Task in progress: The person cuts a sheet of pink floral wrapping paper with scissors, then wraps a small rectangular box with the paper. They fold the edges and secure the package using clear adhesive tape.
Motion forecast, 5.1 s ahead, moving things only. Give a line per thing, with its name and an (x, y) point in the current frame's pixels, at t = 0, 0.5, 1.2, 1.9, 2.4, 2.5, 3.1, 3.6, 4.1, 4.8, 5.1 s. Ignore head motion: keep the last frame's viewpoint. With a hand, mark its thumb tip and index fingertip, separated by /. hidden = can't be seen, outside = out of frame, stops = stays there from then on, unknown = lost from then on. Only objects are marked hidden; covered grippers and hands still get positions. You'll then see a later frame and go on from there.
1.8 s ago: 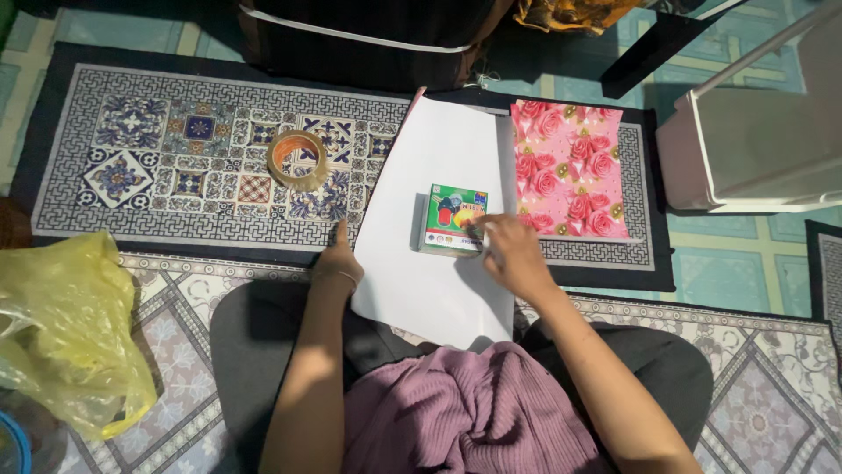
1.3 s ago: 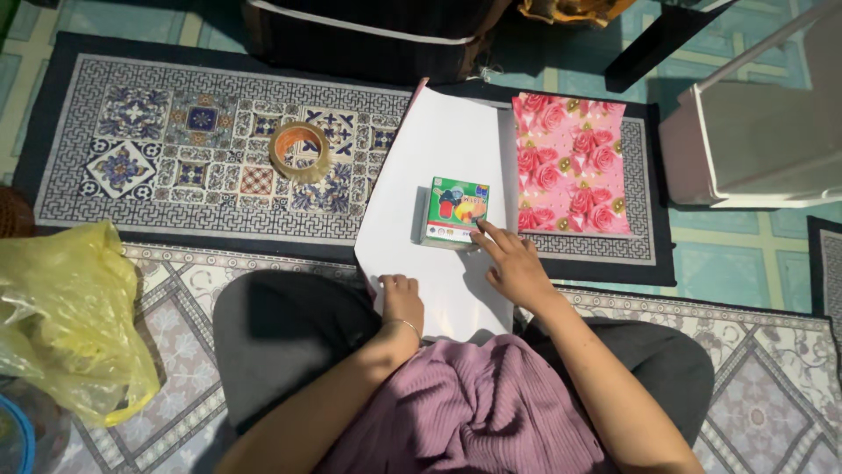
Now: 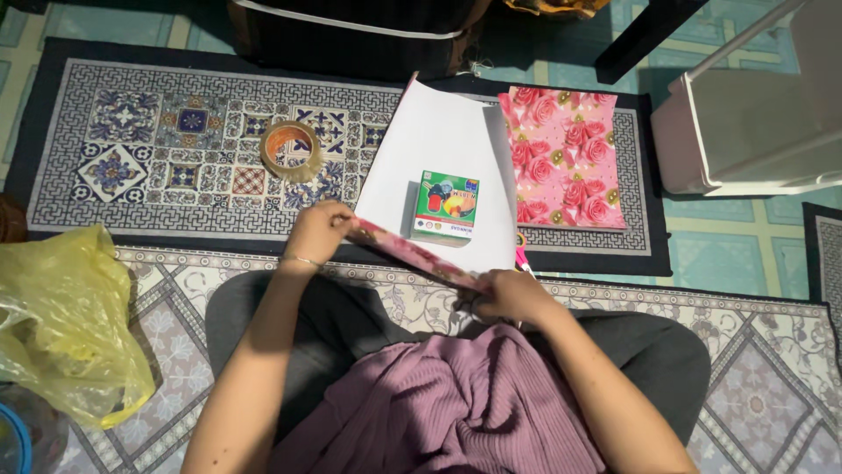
small green printed box: (446, 205) (446, 205) (454, 188) (441, 232) (467, 229) (472, 233) (474, 228) (459, 216) (437, 213) hidden hidden
large pink floral wrapping sheet with white back: (437, 198) (447, 190) (447, 183) (422, 224) (425, 227) (425, 230) (441, 232) (449, 227) (424, 226) stops
left hand: (355, 225)/(352, 221) (418, 224)/(413, 183) (431, 195)/(428, 196) (438, 240)/(432, 236) (455, 250)/(451, 205) (455, 249)/(452, 203) (462, 259)/(463, 209) (484, 253)/(476, 208) (439, 211)/(432, 189) (427, 228)/(419, 228) (421, 238)/(412, 236)
right hand: (479, 311)/(481, 288) (515, 234)/(511, 238) (532, 216)/(551, 203) (483, 234)/(502, 210) (482, 266)/(510, 226) (501, 255)/(515, 228) (539, 233)/(535, 242) (559, 228)/(549, 231) (472, 231)/(467, 219) (432, 232)/(453, 188) (432, 235)/(445, 193)

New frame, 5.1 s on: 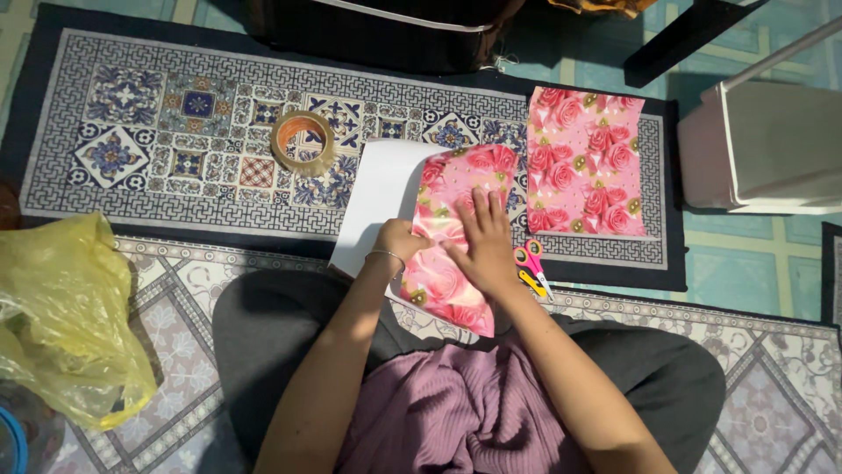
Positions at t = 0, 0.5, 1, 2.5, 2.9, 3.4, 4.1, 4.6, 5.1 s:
large pink floral wrapping sheet with white back: (432, 233) (438, 236) (442, 235) (449, 227) (445, 232) (449, 233) (458, 232) (443, 233) (439, 233)
left hand: (432, 243)/(422, 239) (440, 231)/(433, 228) (450, 241)/(430, 247) (456, 213)/(445, 221) (427, 212)/(405, 195) (390, 227)/(382, 204) (416, 239)/(418, 194) (364, 229)/(353, 201) (400, 231)/(370, 206)
right hand: (446, 244)/(462, 200) (510, 148)/(505, 150) (532, 177)/(541, 169) (492, 249)/(524, 236) (465, 259)/(476, 221) (431, 260)/(445, 220) (426, 259)/(449, 220) (427, 256)/(447, 210) (433, 251)/(450, 215)

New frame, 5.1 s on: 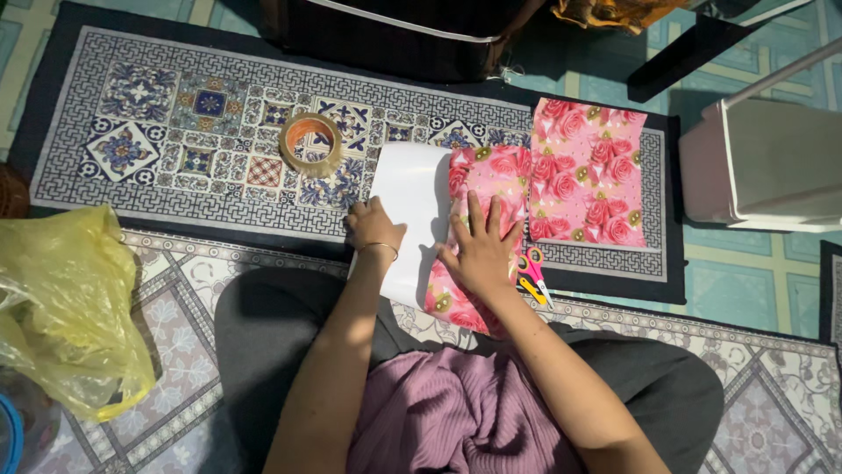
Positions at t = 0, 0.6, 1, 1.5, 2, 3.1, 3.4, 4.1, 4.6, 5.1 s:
small green printed box: hidden hidden hidden (466, 221) (495, 222) (404, 149) stops
large pink floral wrapping sheet with white back: (445, 233) (461, 232) (463, 234) (449, 231) (491, 238) (445, 231) (451, 232) (448, 239) stops
left hand: (405, 230)/(377, 204) (422, 215)/(421, 222) (413, 228)/(402, 208) (382, 226)/(368, 187) (497, 257)/(470, 187) (449, 257)/(440, 255) (438, 269)/(434, 269) (467, 283)/(472, 258) (467, 286)/(473, 260) (461, 283)/(468, 258)
right hand: (438, 250)/(457, 215) (446, 249)/(455, 217) (440, 251)/(472, 202) (477, 253)/(484, 200) (582, 258)/(614, 203) (463, 278)/(470, 273) (455, 269)/(463, 266) (506, 266)/(519, 239) (480, 249)/(492, 221) (515, 216)/(533, 190)

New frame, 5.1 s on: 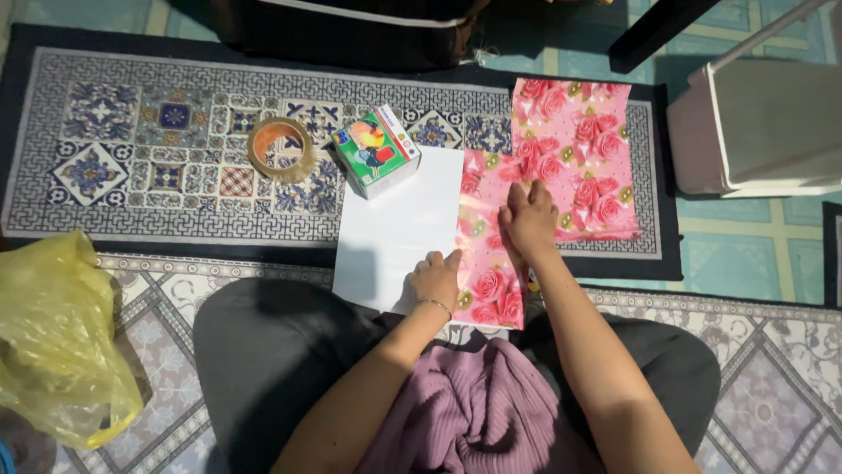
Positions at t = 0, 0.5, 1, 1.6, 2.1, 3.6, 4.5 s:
small green printed box: (375, 150) (388, 142) (450, 221) (453, 219) (439, 212) (442, 218) (404, 190)
large pink floral wrapping sheet with white back: (432, 234) (433, 233) (432, 232) (418, 225) (420, 223) (434, 232) (455, 236)
left hand: (451, 277)/(457, 251) (392, 179)/(376, 98) (430, 251)/(460, 198) (445, 250)/(471, 196) (374, 227)/(341, 195) (455, 264)/(449, 199) (490, 283)/(492, 246)
right hand: (499, 205)/(515, 177) (506, 212)/(509, 182) (511, 208)/(542, 167) (480, 228)/(493, 206) (459, 232)/(466, 198) (453, 263)/(479, 223) (562, 266)/(560, 243)

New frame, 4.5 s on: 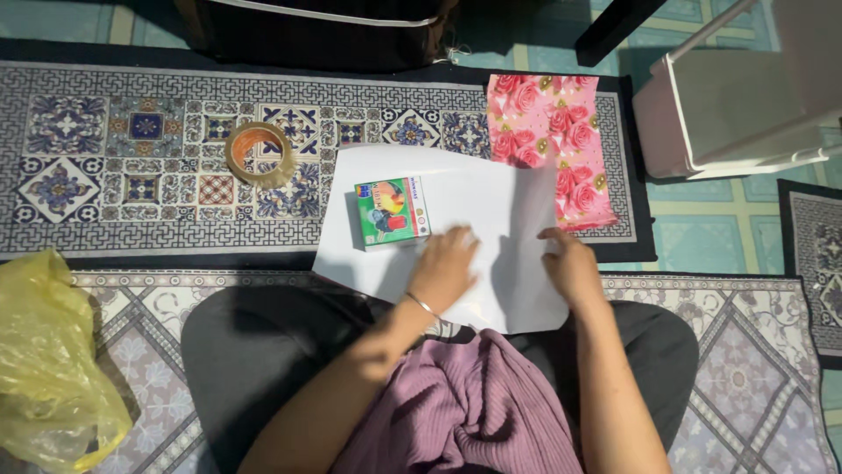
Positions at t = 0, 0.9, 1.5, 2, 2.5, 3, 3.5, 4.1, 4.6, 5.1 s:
small green printed box: (391, 212) (391, 212) (391, 212) (391, 212) (391, 212) (391, 212) (388, 190) (468, 185) (472, 185) (460, 189)
large pink floral wrapping sheet with white back: (442, 234) (439, 203) (429, 207) (426, 207) (413, 204) (411, 203) (409, 205) (411, 208) (404, 207) (397, 210)
left hand: (478, 279)/(479, 242) (535, 255)/(528, 211) (536, 272)/(523, 249) (517, 310)/(528, 283) (492, 269)/(478, 275) (471, 265)/(452, 259) (412, 218)/(392, 147) (432, 214)/(465, 162) (434, 216)/(467, 163) (446, 218)/(450, 155)
right hand: (548, 258)/(544, 236) (553, 234)/(582, 197) (532, 240)/(548, 199) (531, 229)/(546, 194) (490, 234)/(504, 207) (485, 240)/(504, 203) (501, 227)/(504, 199) (498, 231)/(497, 201) (482, 218)/(486, 199) (469, 208)/(481, 188)

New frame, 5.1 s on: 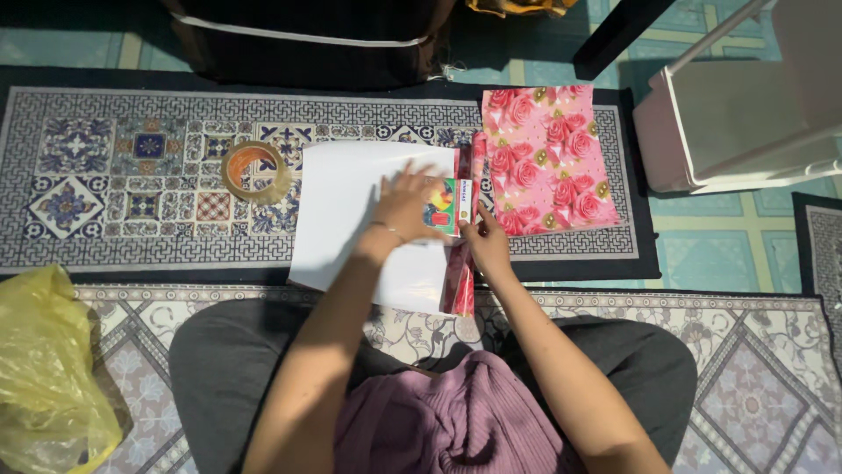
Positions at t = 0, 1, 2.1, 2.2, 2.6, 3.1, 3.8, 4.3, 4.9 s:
small green printed box: (443, 207) (451, 206) hidden hidden hidden (437, 201) (421, 198) (374, 192) (429, 211)
large pink floral wrapping sheet with white back: (389, 226) (436, 223) (443, 216) (444, 216) (445, 218) (431, 221) (419, 221) (407, 222) (421, 221)
left hand: (435, 234)/(438, 172) (446, 214)/(438, 210) (468, 225)/(477, 187) (468, 224)/(476, 189) (470, 225)/(477, 196) (471, 232)/(465, 196) (455, 230)/(423, 183) (401, 230)/(356, 185) (438, 254)/(422, 211)
right hand: (461, 223)/(473, 203) (464, 222)/(474, 200) (466, 227)/(472, 199) (466, 226)/(472, 200) (470, 227)/(472, 203) (494, 231)/(505, 199) (447, 263)/(479, 214) (498, 231)/(522, 208) (530, 232)/(529, 228)

